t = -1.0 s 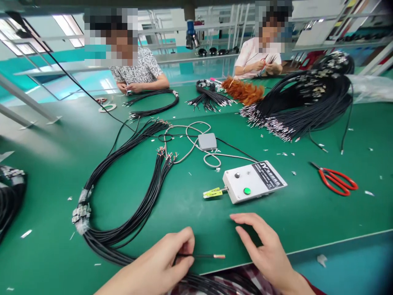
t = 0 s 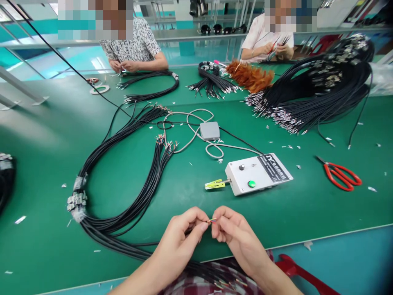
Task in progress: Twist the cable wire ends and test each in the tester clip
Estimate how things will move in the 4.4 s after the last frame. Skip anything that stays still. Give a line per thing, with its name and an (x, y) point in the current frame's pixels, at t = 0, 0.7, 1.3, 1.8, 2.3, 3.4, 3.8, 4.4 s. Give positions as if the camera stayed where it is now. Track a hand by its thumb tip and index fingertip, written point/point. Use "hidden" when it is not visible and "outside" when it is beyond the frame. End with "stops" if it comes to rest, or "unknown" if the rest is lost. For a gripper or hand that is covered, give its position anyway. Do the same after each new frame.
left hand: (208, 223)/(209, 233) (206, 221)/(211, 234) (206, 217)/(208, 228) (207, 216)/(208, 230) (212, 215)/(207, 225) (204, 215)/(201, 227) (203, 214)/(202, 222) (211, 207)/(211, 212)
right hand: (218, 216)/(214, 222) (215, 215)/(212, 222) (216, 211)/(214, 217) (211, 218)/(211, 221) (216, 211)/(216, 211) (205, 212)/(204, 213) (204, 215)/(203, 219) (213, 211)/(213, 219)

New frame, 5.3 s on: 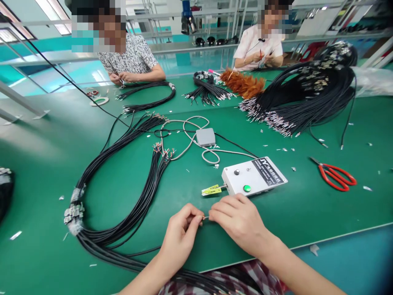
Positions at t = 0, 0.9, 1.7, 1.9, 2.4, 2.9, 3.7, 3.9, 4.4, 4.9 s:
black cable with stripped ends: (147, 251) (145, 237) (150, 232) (141, 249) (121, 207) hidden hidden hidden hidden hidden
left hand: (201, 213)/(202, 223) (199, 192)/(200, 198) (198, 191)/(200, 198) (192, 193)/(195, 200) (139, 156)/(137, 149) (189, 271)/(189, 275) (223, 224)/(223, 236) (222, 226)/(221, 236) (220, 220)/(217, 233) (232, 218)/(228, 221)
right hand: (212, 213)/(211, 216) (217, 186)/(216, 191) (255, 202)/(250, 206) (253, 198)/(250, 203) (245, 224)/(239, 221) (244, 226)/(238, 222) (240, 216)/(231, 220) (235, 215)/(230, 217) (234, 221)/(227, 222) (225, 220)/(225, 228)

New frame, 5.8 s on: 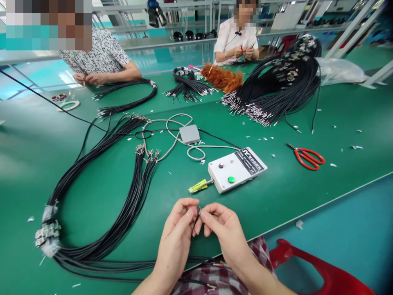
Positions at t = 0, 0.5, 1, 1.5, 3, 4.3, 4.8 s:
black cable with stripped ends: (140, 262) (139, 263) (141, 263) (137, 271) (116, 274) (116, 272) (118, 272)
left hand: (195, 207)/(198, 204) (194, 210)/(195, 206) (210, 216)/(209, 213) (201, 212)/(198, 217) (187, 193)/(180, 201) (190, 186)/(184, 194) (188, 189)/(185, 195)
right hand: (199, 212)/(201, 217) (198, 214)/(199, 216) (200, 215)/(201, 218) (202, 213)/(200, 221) (204, 185)/(200, 186) stops

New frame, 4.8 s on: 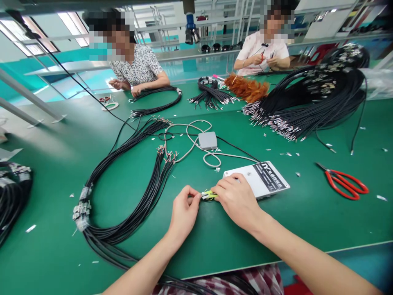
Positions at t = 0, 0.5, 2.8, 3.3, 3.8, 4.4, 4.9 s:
black cable with stripped ends: hidden hidden (166, 225) (154, 238) (151, 244) stops
left hand: (202, 194)/(198, 199) (202, 194)/(199, 200) (162, 193)/(162, 186) (207, 229)/(212, 235) (207, 227)/(210, 239) (204, 227)/(212, 220) (214, 220)/(214, 225)
right hand: (219, 192)/(214, 195) (218, 192)/(214, 195) (226, 228)/(224, 230) (225, 222)/(220, 225) (215, 226)/(213, 221) (209, 222)/(209, 229) (209, 225)/(212, 232)

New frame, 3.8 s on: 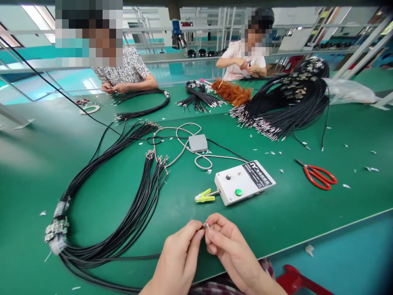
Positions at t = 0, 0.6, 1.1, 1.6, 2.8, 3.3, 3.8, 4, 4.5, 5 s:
black cable with stripped ends: (144, 257) (143, 257) (144, 260) (148, 263) (139, 269) (121, 269) (127, 259) (126, 258) (130, 259) (123, 255)
left hand: (202, 231)/(206, 243) (199, 232)/(207, 223) (209, 223)/(209, 228) (207, 225)/(207, 229) (199, 224)/(201, 237) (191, 209)/(192, 221) (193, 199)/(194, 209) (194, 198)/(194, 208) (193, 197)/(194, 207) (170, 189)/(171, 193)
right hand: (210, 229)/(208, 224) (204, 226)/(205, 233) (204, 228)/(208, 236) (209, 227)/(209, 236) (214, 222)/(213, 218) (210, 199)/(208, 194) (211, 193)/(212, 198) (210, 193)/(211, 198) (250, 201)/(245, 198) (244, 215)/(240, 212)

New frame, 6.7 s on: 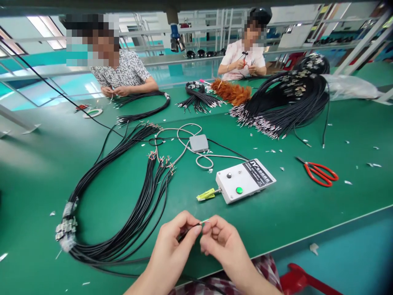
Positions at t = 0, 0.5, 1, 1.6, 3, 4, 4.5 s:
black cable with stripped ends: (135, 261) (136, 261) (137, 264) (139, 263) (143, 260) (140, 249) (145, 244)
left hand: (202, 226)/(200, 238) (202, 225)/(202, 238) (202, 229)/(204, 244) (202, 227)/(198, 248) (201, 219)/(201, 227) (195, 200)/(196, 206) (195, 197)/(196, 204)
right hand: (204, 233)/(208, 233) (206, 217)/(206, 225) (204, 225)/(206, 232) (204, 226)/(204, 230) (210, 225)/(209, 224) (212, 192)/(210, 195) (212, 191)/(211, 196)

